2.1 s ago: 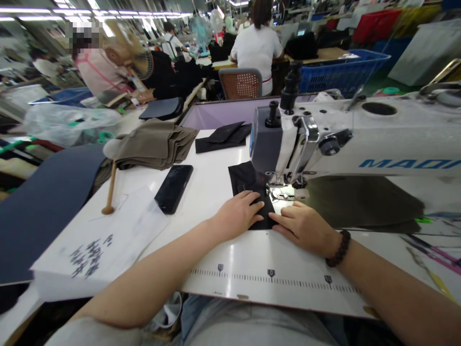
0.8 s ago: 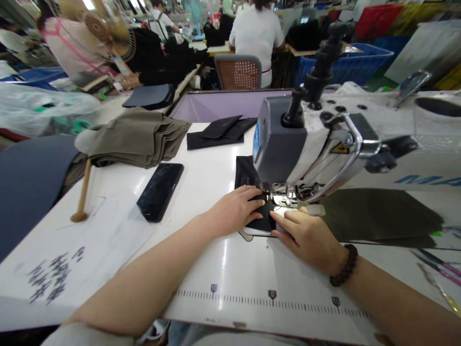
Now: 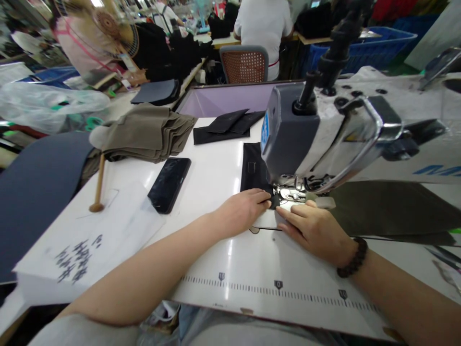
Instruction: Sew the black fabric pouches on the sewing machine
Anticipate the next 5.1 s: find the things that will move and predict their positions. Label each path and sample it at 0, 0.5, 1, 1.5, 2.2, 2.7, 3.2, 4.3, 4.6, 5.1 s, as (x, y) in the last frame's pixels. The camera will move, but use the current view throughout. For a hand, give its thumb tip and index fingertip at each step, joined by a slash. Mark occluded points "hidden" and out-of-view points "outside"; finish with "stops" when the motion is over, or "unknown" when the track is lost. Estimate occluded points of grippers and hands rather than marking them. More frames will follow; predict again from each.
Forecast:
black fabric pouch: (257, 174) (255, 165) (255, 163) (254, 163) (236, 209) (238, 198) (236, 185) (224, 151) stops
left hand: (266, 211)/(270, 206) (267, 200)/(269, 197) (266, 198)/(269, 196) (266, 196)/(269, 196) (268, 238)/(271, 231) (267, 225)/(272, 216) (268, 206)/(271, 201) (247, 182)/(251, 170) (258, 232)/(265, 228) (253, 288)/(276, 281)
right hand: (281, 224)/(278, 212) (281, 217)/(278, 206) (282, 218)/(279, 206) (281, 218)/(278, 207) (283, 241)/(280, 233) (282, 229)/(280, 220) (284, 223)/(281, 215) (286, 226)/(280, 212) (364, 219)/(361, 222) (364, 216)/(360, 222)

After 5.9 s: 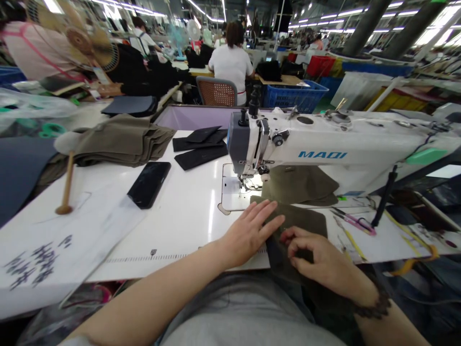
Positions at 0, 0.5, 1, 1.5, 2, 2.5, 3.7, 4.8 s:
olive and black fabric pouch piece: (297, 242) (226, 228) (225, 210) (218, 207) (217, 209) (217, 208) (217, 208) (218, 204)
left hand: (266, 231)/(281, 219) (191, 239)/(202, 239) (188, 225)/(197, 220) (187, 219)/(197, 215) (188, 223)/(195, 209) (189, 222)/(195, 209) (190, 219)/(195, 209) (191, 213)/(195, 209)
right hand: (296, 258)/(295, 268) (285, 245)/(271, 237) (256, 216)/(263, 193) (254, 214)/(249, 203) (251, 210)/(248, 203) (249, 212)/(249, 201) (246, 211)/(249, 202) (252, 206)/(249, 201)

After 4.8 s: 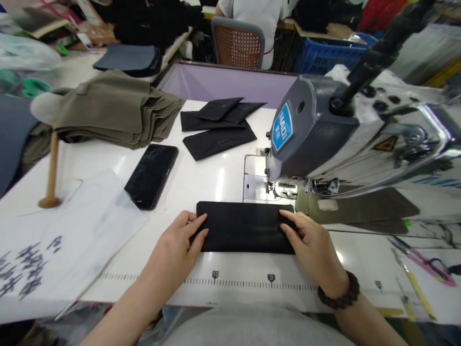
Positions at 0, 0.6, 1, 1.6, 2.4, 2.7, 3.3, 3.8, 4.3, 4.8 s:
olive and black fabric pouch piece: (245, 227) (252, 228) (245, 227) (246, 225) (245, 205) (257, 191) (257, 184) (257, 182) stops
left hand: (205, 227)/(209, 216) (211, 225)/(224, 215) (250, 235)/(241, 224) (252, 239)/(251, 213) (246, 213)/(240, 190) (260, 202)/(264, 196) (266, 204)/(264, 189) (266, 201)/(265, 188) (266, 199)/(266, 186) (267, 216)/(264, 215)
right hand: (285, 224)/(279, 213) (287, 222)/(279, 215) (277, 225)/(263, 216) (255, 247)/(255, 218) (270, 240)/(265, 216) (283, 227)/(271, 220) (279, 223)/(271, 212) (280, 221)/(271, 210) (279, 218)/(271, 208) (279, 227)/(273, 220)

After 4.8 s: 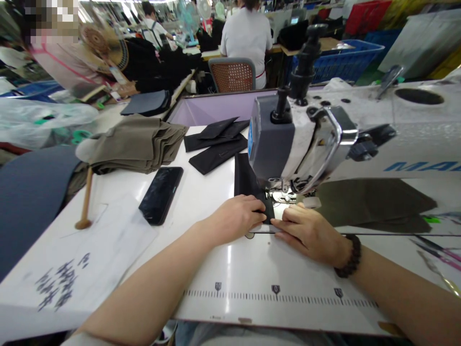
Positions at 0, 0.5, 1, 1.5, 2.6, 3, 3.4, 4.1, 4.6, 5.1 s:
olive and black fabric pouch piece: (254, 188) (251, 179) (248, 169) (247, 167) (231, 211) (230, 198) (227, 187) (228, 182) (215, 173) (248, 215)
left hand: (264, 222)/(263, 222) (262, 210)/(264, 209) (261, 201)/(263, 199) (262, 199)/(262, 197) (265, 237)/(266, 232) (262, 221)/(265, 217) (259, 207)/(263, 204) (255, 209)/(263, 199) (204, 182)/(210, 144) (253, 238)/(257, 226)
right hand: (277, 233)/(273, 226) (275, 223)/(270, 213) (274, 219)/(269, 207) (274, 218)/(269, 206) (276, 237)/(274, 229) (274, 226)/(272, 216) (275, 225)/(272, 214) (274, 224)/(272, 215) (276, 225)/(271, 215) (276, 236)/(269, 226)

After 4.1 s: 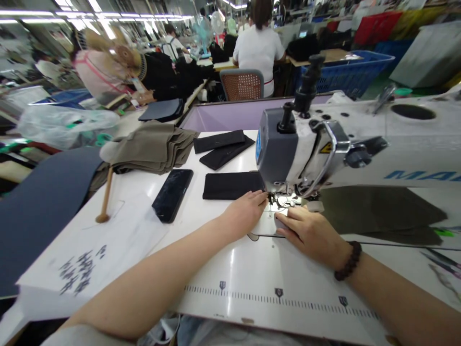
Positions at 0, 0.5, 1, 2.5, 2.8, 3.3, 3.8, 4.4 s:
olive and black fabric pouch piece: (235, 185) (224, 175) (253, 218) (259, 194) (257, 190) (254, 177) (253, 172) (234, 212)
left hand: (261, 212)/(268, 203) (214, 183)/(220, 149) (258, 240)/(262, 228) (267, 217)/(268, 212) (266, 227)/(269, 224) (267, 210)/(270, 208) (267, 202)/(268, 204) (269, 244)/(264, 243)
right hand: (279, 227)/(276, 219) (280, 229)/(276, 219) (280, 239)/(274, 229) (279, 230)/(275, 222) (280, 233)/(277, 227) (279, 221)/(275, 212) (279, 221)/(276, 212) (281, 236)/(278, 229)

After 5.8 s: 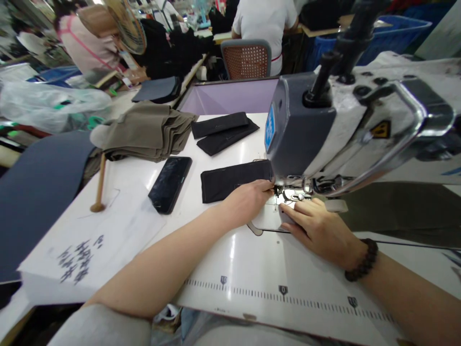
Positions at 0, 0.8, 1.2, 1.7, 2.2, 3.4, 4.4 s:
olive and black fabric pouch piece: (237, 181) (232, 151) stops
olive and black fabric pouch piece: (402, 206) (402, 206) (402, 206) (395, 208) (433, 263) (252, 277) (254, 246)
left hand: (269, 199)/(273, 197) (248, 185)/(254, 169) (263, 232)/(269, 227) (262, 295)/(275, 281) (289, 299)/(320, 279) (218, 308)/(235, 289) (212, 240)/(215, 219)
right hand: (284, 223)/(281, 209) (288, 225)/(281, 206) (377, 218)/(372, 222) (365, 216)/(363, 222) outside (326, 302)/(310, 298) (308, 273)/(301, 253)

